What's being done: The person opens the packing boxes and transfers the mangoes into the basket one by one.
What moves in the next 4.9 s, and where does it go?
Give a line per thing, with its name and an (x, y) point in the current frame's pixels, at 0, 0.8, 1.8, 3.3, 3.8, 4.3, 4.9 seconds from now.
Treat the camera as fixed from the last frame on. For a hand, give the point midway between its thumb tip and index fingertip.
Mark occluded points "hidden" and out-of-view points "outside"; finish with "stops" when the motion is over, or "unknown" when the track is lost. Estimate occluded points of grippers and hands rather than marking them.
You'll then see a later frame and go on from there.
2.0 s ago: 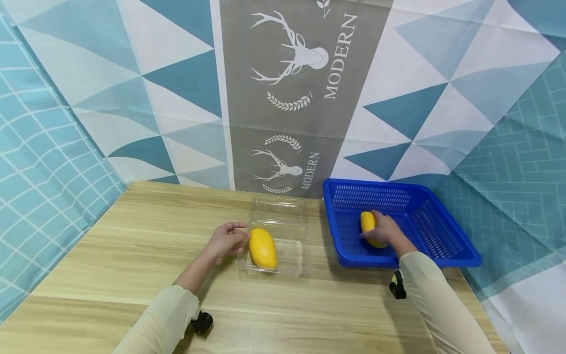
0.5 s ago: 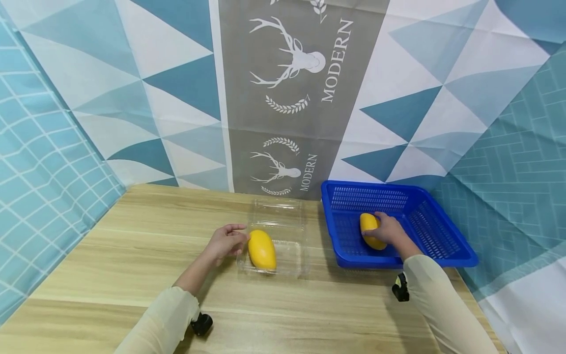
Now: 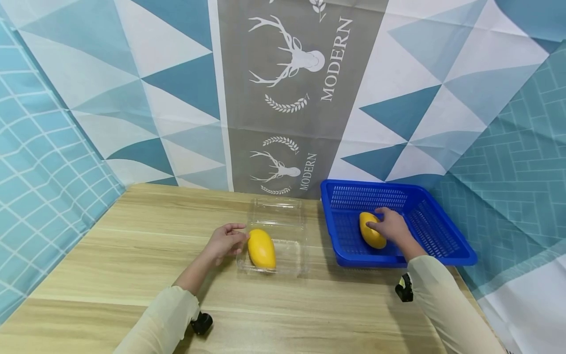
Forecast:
right hand: (369, 219) (363, 213) (351, 210) (334, 211) (326, 211) (318, 212) (309, 215)

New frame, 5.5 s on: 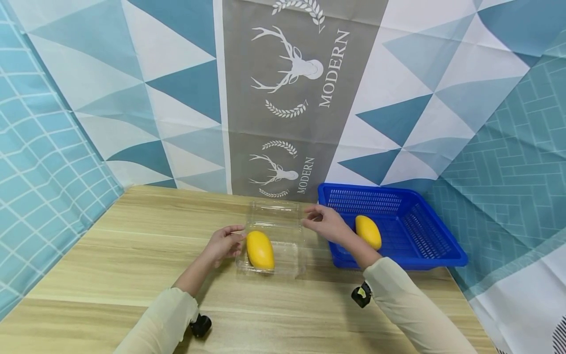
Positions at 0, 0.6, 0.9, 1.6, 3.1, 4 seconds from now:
right hand: (297, 219) (285, 226) (281, 228) (275, 235) (258, 240) (254, 241)

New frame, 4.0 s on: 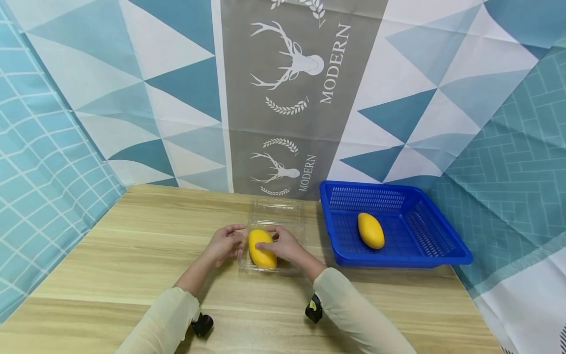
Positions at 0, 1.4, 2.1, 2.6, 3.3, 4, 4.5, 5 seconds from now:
yellow mango: (262, 249) (260, 247) (261, 246) (266, 239) (276, 231) (282, 226) (288, 222) (292, 219)
right hand: (255, 239) (249, 245) (253, 245) (258, 238) (267, 230) (272, 225) (279, 221) (283, 217)

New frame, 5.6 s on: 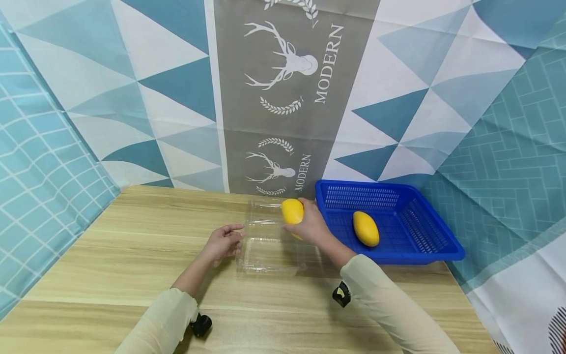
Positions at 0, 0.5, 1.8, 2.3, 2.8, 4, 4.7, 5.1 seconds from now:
yellow mango: (294, 215) (300, 213) (311, 207) (319, 204) (326, 204) (336, 206) (339, 208) (342, 209)
right hand: (287, 213) (292, 211) (304, 203) (311, 201) (319, 201) (331, 203) (333, 206) (336, 207)

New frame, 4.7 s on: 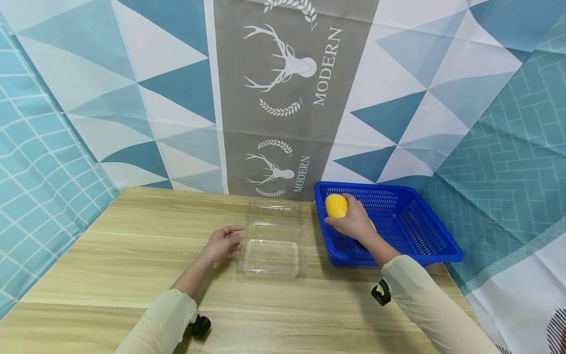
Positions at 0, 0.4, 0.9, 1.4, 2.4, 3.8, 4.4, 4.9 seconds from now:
yellow mango: (338, 209) (341, 210) (344, 211) (351, 213) (362, 215) (379, 218) (383, 219) (386, 220)
right hand: (332, 207) (335, 208) (340, 209) (346, 211) (358, 213) (375, 216) (380, 217) (384, 217)

